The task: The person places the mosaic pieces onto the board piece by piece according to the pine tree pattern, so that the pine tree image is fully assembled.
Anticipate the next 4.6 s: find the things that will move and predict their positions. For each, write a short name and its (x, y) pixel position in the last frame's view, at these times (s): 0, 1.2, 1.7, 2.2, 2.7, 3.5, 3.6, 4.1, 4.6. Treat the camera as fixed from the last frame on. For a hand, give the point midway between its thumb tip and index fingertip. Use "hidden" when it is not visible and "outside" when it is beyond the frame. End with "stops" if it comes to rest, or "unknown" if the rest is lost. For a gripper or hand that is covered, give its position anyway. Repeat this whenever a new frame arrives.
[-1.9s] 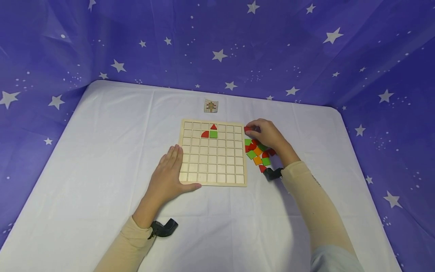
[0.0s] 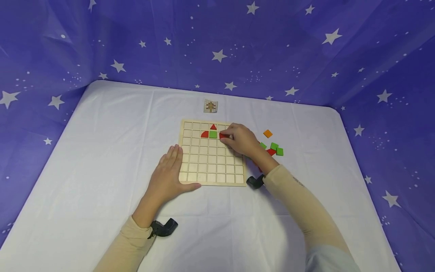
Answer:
right hand: (219, 137) (218, 136) (220, 138) (221, 136) (254, 143) (267, 153) (268, 153) (268, 152) (273, 147)

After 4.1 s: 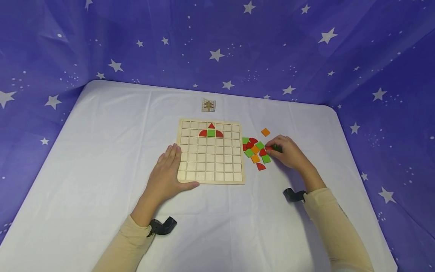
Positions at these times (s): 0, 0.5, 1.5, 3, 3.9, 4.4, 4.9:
red quarter-circle tile: (268, 149) (269, 149) (267, 146) (266, 144) (216, 138) (193, 144) (193, 144)
right hand: (266, 150) (270, 145) (265, 147) (265, 144) (213, 139) (191, 146) (189, 145)

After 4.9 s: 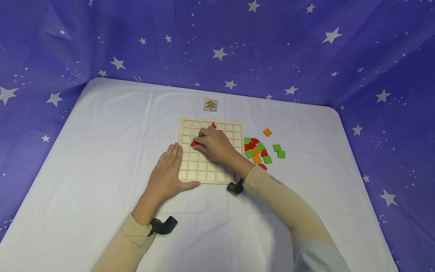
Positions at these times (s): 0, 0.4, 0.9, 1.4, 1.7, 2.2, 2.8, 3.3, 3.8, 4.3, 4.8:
right hand: (191, 145) (190, 143) (191, 141) (192, 139) (192, 140) (193, 139) (237, 136) (249, 138) stops

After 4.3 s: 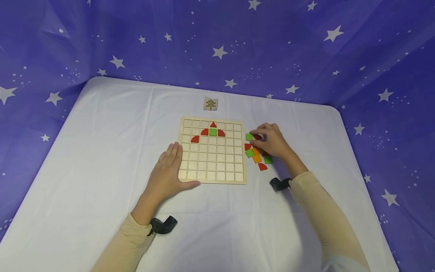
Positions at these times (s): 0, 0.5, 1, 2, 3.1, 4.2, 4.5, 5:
green square tile: (249, 137) (249, 136) (248, 136) (248, 136) (203, 142) stops
right hand: (249, 138) (248, 137) (247, 137) (245, 136) (200, 143) (200, 142) (200, 142) (215, 135)

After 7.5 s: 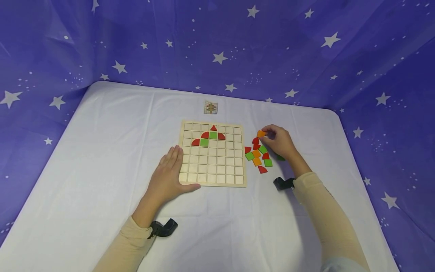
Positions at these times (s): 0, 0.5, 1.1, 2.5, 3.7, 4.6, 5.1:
orange square tile: (262, 134) (259, 135) (259, 137) (220, 142) (213, 144) stops
right hand: (261, 135) (258, 135) (257, 138) (217, 144) (209, 146) (212, 145) (249, 143)

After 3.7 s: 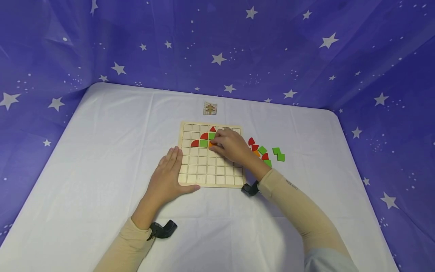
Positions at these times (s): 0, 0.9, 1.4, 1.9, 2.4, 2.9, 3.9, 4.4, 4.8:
green square tile: (262, 150) (262, 150) (265, 150) (267, 150) (266, 150) (264, 148) (224, 147) (221, 146) (221, 144)
right hand: (209, 147) (211, 146) (248, 143) (265, 150) (262, 150) (261, 148) (222, 149) (217, 148) (216, 147)

